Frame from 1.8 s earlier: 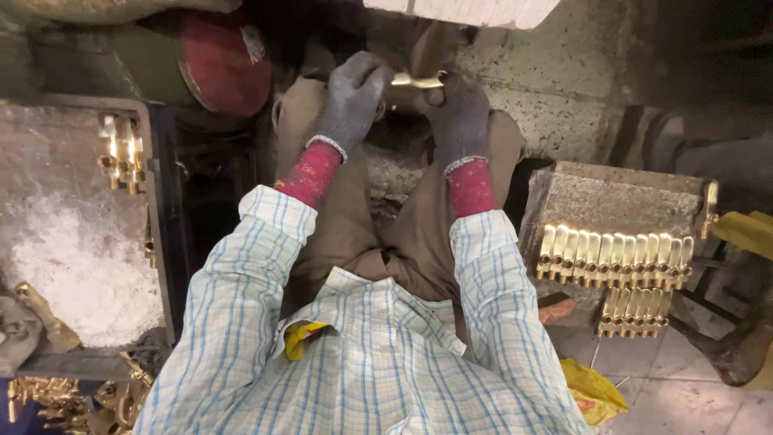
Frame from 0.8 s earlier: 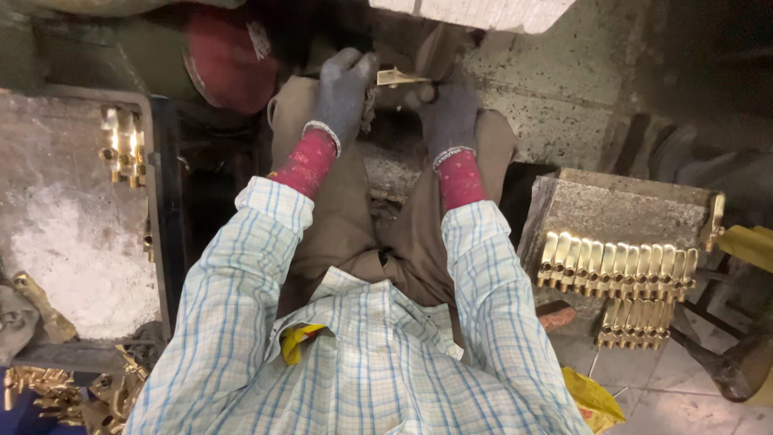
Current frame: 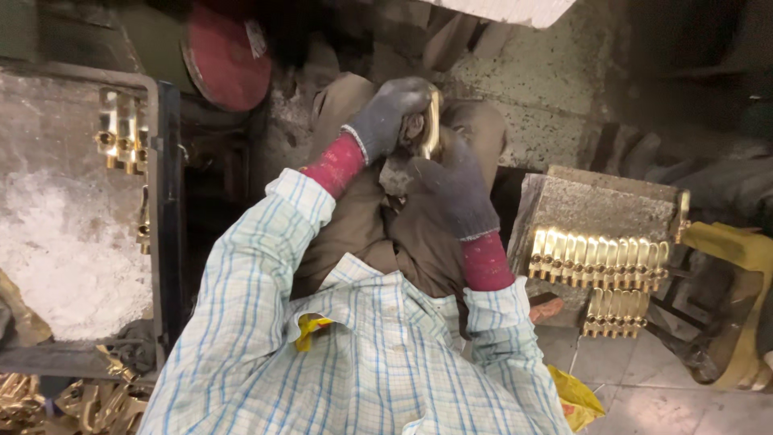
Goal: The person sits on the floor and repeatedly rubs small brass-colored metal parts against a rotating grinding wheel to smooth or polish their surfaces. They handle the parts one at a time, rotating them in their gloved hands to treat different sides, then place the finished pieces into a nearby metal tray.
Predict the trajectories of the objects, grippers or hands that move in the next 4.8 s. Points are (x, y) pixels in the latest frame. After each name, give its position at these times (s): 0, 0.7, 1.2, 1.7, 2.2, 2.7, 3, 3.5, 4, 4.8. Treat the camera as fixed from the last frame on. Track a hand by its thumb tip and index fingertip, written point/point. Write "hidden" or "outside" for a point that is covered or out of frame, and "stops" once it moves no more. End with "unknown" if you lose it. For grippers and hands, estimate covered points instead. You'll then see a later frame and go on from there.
brass lever handle: (431, 124) (429, 92) (429, 116) (441, 95) (433, 106) (430, 95) (425, 95) (426, 158) (426, 106) (429, 101)
dirty gray rag: (412, 128) (414, 98) (400, 122) (422, 118) (417, 121) (420, 110) (416, 111) (402, 166) (407, 121) (414, 113)
left hand: (426, 95)/(438, 98) (412, 71)/(427, 76) (400, 81)/(423, 83) (422, 80)/(435, 83) (418, 77)/(436, 85) (422, 97)/(424, 87) (411, 87)/(419, 83) (416, 125)/(432, 131) (410, 87)/(426, 90) (410, 89)/(415, 104)
right hand: (411, 162)/(413, 141) (414, 84)/(411, 82) (435, 153)/(438, 119) (444, 129)/(454, 118) (422, 134)/(430, 132) (428, 112)/(433, 122) (420, 111)/(417, 106) (406, 198)/(416, 180) (412, 145)/(406, 144) (412, 123)/(411, 132)

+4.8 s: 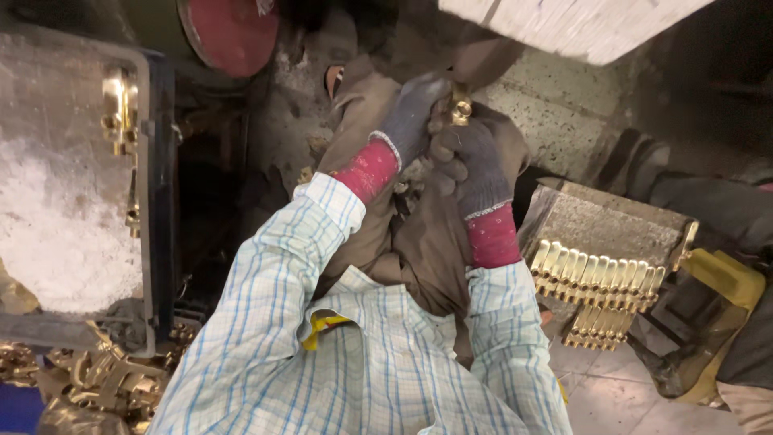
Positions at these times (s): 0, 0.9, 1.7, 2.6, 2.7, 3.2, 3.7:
brass lever handle: (460, 108) (457, 108) (436, 101) (338, 124) (298, 131) (117, 125) (123, 191)
dirty gray rag: (440, 115) (419, 113) (411, 98) (326, 177) (316, 188) (344, 192) hidden
left hand: (439, 89)/(441, 105) (431, 73)/(443, 82) (417, 40)/(435, 59) (329, 179)/(324, 159) (279, 177)/(274, 161) (106, 162)/(92, 156) (80, 200)/(77, 197)
right hand: (444, 134)/(442, 144) (497, 100)/(481, 110) (446, 143)/(444, 137) (333, 204)/(332, 173) (325, 201)/(323, 167) (344, 191)/(342, 173) (451, 193)/(454, 177)

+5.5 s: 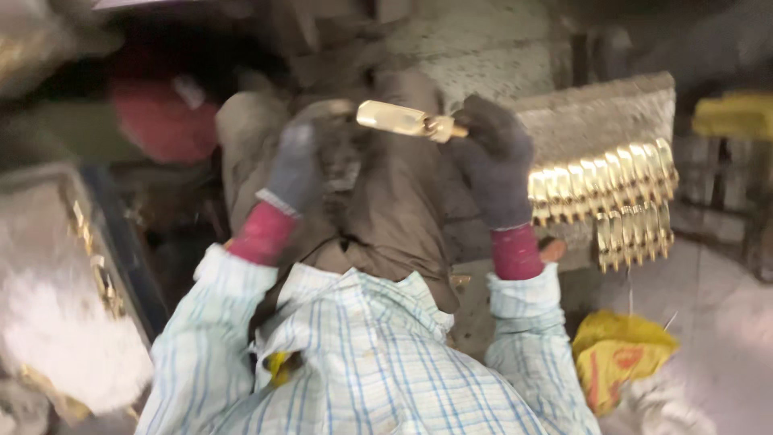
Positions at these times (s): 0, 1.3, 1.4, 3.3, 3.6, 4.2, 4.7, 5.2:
brass lever handle: (408, 121) (322, 67) (321, 70) (353, 70) (357, 93) (346, 88) (347, 86) (354, 85)
dirty gray rag: (339, 139) (316, 106) (317, 110) (341, 106) (333, 123) (356, 106) (354, 99) (361, 101)
left hand: (307, 125)/(337, 117) (292, 55)/(302, 71) (290, 59)/(301, 74) (326, 73)/(332, 71) (323, 76)/(338, 78) (360, 94)/(358, 85) (337, 70)/(350, 79) (341, 73)/(350, 82)
right hand: (450, 141)/(468, 105) (391, 73)/(369, 77) (386, 70)/(363, 77) (390, 41)/(386, 43) (387, 106)/(396, 83) (353, 93)/(357, 87) (334, 88)/(340, 90) (338, 82)/(342, 80)

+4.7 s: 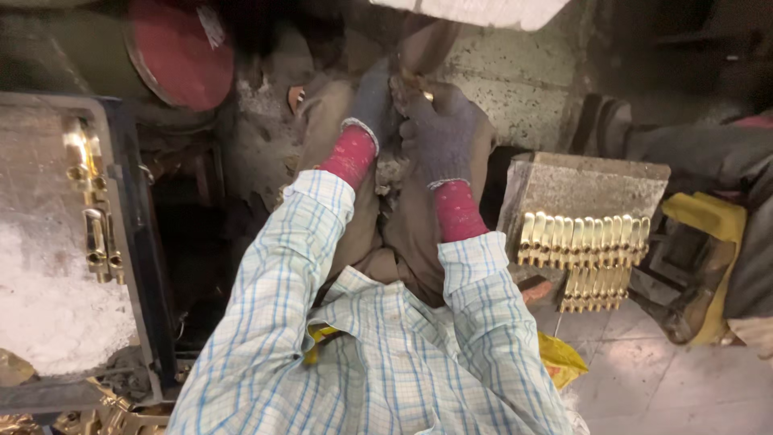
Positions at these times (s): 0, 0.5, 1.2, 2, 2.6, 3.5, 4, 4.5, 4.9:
brass lever handle: (423, 93) (424, 94) (429, 149) (425, 151) (419, 121) (424, 93) (425, 96) (422, 90) (410, 83)
dirty gray rag: (401, 94) (402, 96) (398, 137) (398, 139) (389, 118) (404, 101) (405, 103) (404, 99) (399, 100)
left hand: (391, 58)/(404, 73) (390, 60)/(397, 73) (419, 99)/(438, 104) (424, 100)/(443, 104) (393, 75)/(409, 82) (389, 71)/(406, 74) (395, 69)/(406, 79) (392, 59)/(410, 70) (389, 63)/(395, 83)
right hand: (411, 92)/(412, 93) (416, 86)/(415, 83) (405, 206)/(409, 181) (394, 204)/(414, 180) (419, 169)/(422, 172) (429, 112)/(440, 92) (428, 120)/(432, 101) (433, 113)/(430, 115) (417, 98)/(419, 88)

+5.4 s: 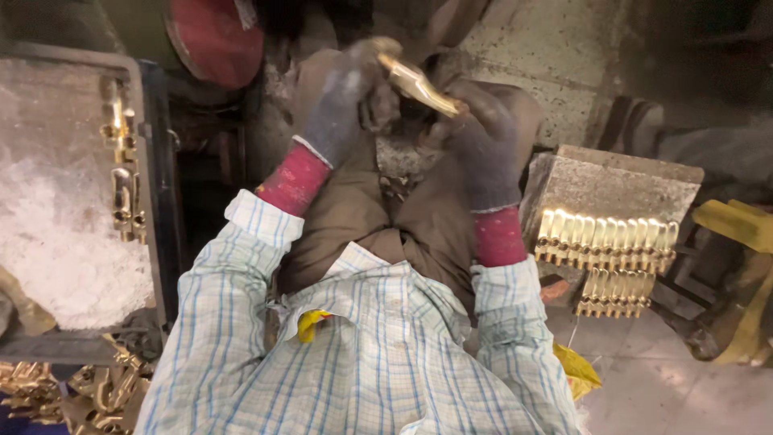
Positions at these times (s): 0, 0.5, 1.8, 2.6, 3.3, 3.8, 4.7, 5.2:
brass lever handle: (419, 86) (438, 53) (417, 57) (403, 39) (435, 115) (437, 81) (436, 105) (443, 116)
dirty gray rag: (380, 105) (399, 87) (385, 83) (372, 69) (411, 125) (422, 83) (408, 114) (414, 127)
left hand: (370, 59)/(395, 69) (401, 37)/(415, 39) (387, 31)/(392, 50) (372, 13)/(375, 43) (425, 97)/(432, 90) (417, 54)/(435, 59) (406, 75)/(426, 72) (415, 82)/(445, 80)
right hand: (452, 109)/(451, 92) (480, 49)/(476, 32) (454, 55)/(456, 48) (420, 68)/(420, 69) (416, 158)/(416, 115) (427, 91)/(420, 96) (435, 159)/(444, 131) (446, 170)/(441, 130)

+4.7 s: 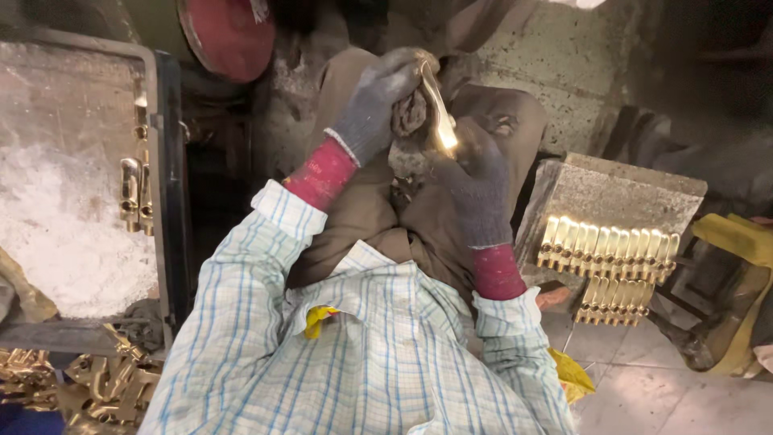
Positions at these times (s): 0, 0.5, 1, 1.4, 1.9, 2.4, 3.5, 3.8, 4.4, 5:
brass lever handle: (437, 106) (444, 117) (452, 78) (444, 85) (441, 70) (434, 88) (436, 78) (445, 76) (448, 93) (424, 75)
dirty gray rag: (409, 114) (415, 126) (434, 98) (431, 96) (431, 91) (417, 105) (420, 84) (437, 99) (449, 108) (415, 87)
left hand: (410, 75)/(430, 73) (417, 82)/(448, 82) (435, 58)/(448, 54) (432, 57)/(445, 66) (422, 54)/(440, 67) (419, 73)/(430, 84) (422, 58)/(429, 56) (436, 97)/(433, 76) (441, 72)/(443, 68) (411, 58)/(418, 72)
right hand: (433, 160)/(444, 132) (444, 171)/(442, 132) (447, 116)/(457, 99) (436, 127)/(438, 133) (452, 81)/(438, 81) (439, 111)/(427, 118) (432, 95)/(416, 97) (432, 88)/(415, 91) (394, 92)/(380, 96) (414, 98)/(399, 98)

